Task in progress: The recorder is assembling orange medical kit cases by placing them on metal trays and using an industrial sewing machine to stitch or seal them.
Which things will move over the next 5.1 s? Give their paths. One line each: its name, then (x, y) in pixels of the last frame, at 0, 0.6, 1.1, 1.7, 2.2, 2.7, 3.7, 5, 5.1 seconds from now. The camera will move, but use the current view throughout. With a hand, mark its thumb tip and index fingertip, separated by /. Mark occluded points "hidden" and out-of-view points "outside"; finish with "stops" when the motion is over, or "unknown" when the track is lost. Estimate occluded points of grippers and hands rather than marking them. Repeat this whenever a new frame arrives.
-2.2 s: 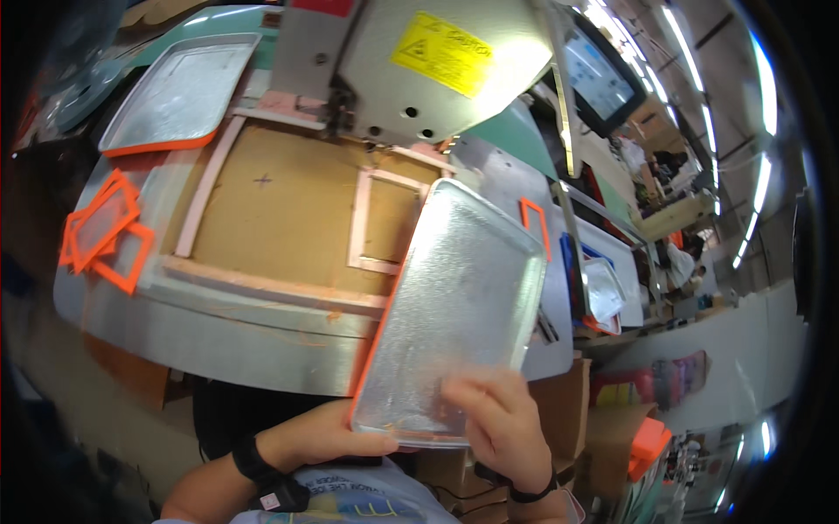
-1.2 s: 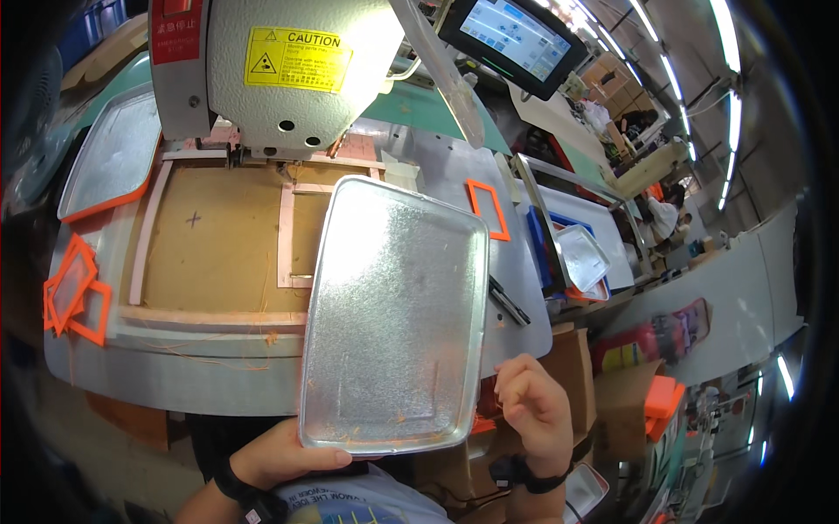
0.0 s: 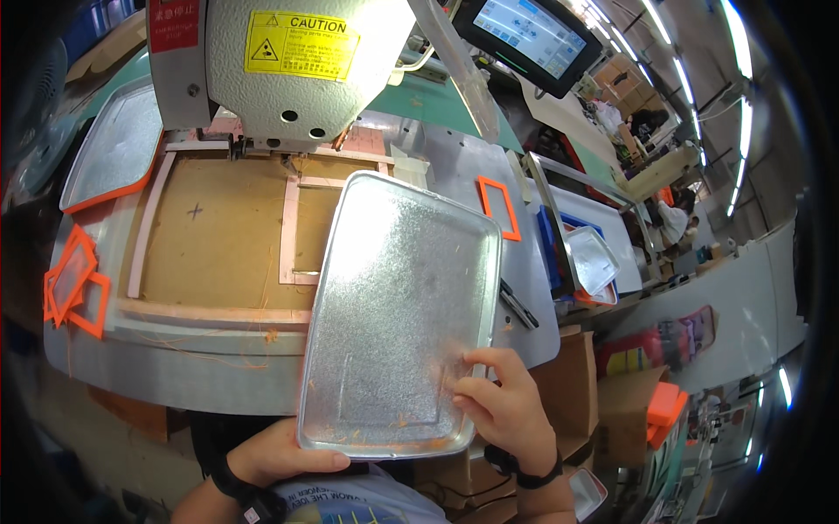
orange case shell with silver lining: (401, 317) (403, 317) (403, 317) (404, 317) (403, 316) (403, 316) (407, 318) (428, 315) (441, 302)
right hand: (457, 401)/(450, 380) (457, 405)/(452, 383) (460, 412)/(461, 394) (444, 386)/(455, 377) (460, 425)/(465, 407) (454, 426)/(458, 405) (456, 395)/(459, 394) (508, 419)/(511, 400) (524, 439)/(535, 390)

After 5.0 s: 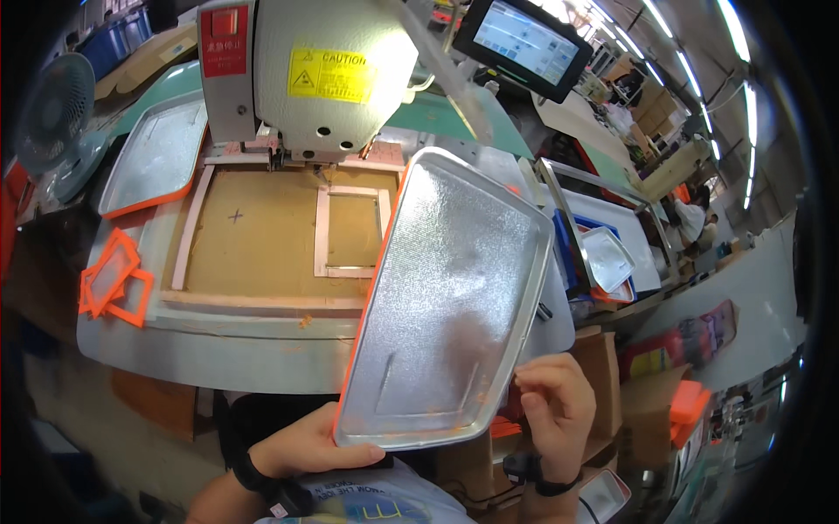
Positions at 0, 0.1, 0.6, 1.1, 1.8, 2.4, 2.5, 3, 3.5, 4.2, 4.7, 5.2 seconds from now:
orange case shell with silver lining: (446, 304) (455, 288) (553, 362) (565, 416) (474, 398) (440, 396) (435, 394) (431, 392) (433, 394) (434, 395) (532, 311) (657, 288)
left hand: (381, 453)/(399, 421) (391, 461)/(408, 420) (450, 489)/(479, 437) (421, 488)/(474, 438) (411, 378)/(410, 314) (373, 396)/(378, 328) (370, 395)/(373, 328) (368, 399)/(371, 330) (364, 401)/(362, 331) (363, 401)/(361, 329) (494, 422)/(476, 292) (340, 377)/(364, 344)
right hand: (522, 398)/(524, 379) (535, 409)/(543, 363) (640, 473)/(630, 368) (604, 451)/(602, 411) (495, 467)/(488, 455) (511, 374)/(511, 349) (490, 358)/(491, 336) (482, 359)/(473, 340) (508, 407)/(509, 383) (481, 474)/(477, 456) (563, 415)/(580, 392) (644, 320)/(651, 312)

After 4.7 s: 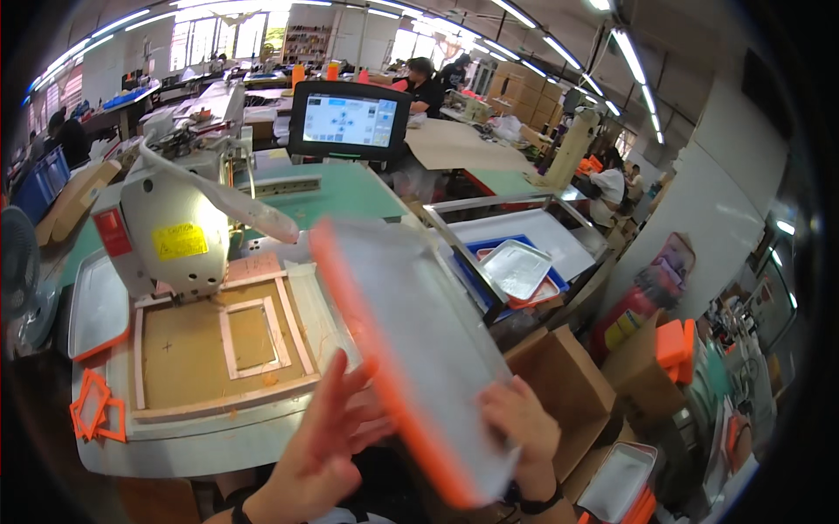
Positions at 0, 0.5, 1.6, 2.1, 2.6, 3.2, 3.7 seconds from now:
orange case shell with silver lining: (413, 356) (573, 273) hidden hidden hidden hidden hidden
black-handled thread snips: hidden hidden (387, 332) (401, 369) stops
left hand: (359, 454)/(325, 361) (273, 449)/(276, 420) (251, 427)/(235, 383) (252, 372)/(251, 343) (262, 326)/(261, 319) (200, 375)/(201, 350) (241, 370)/(225, 338)
right hand: (485, 432)/(490, 408) (573, 308)/(577, 298) (426, 348)/(414, 331) (428, 333)/(425, 333) (422, 338)/(424, 339) stops

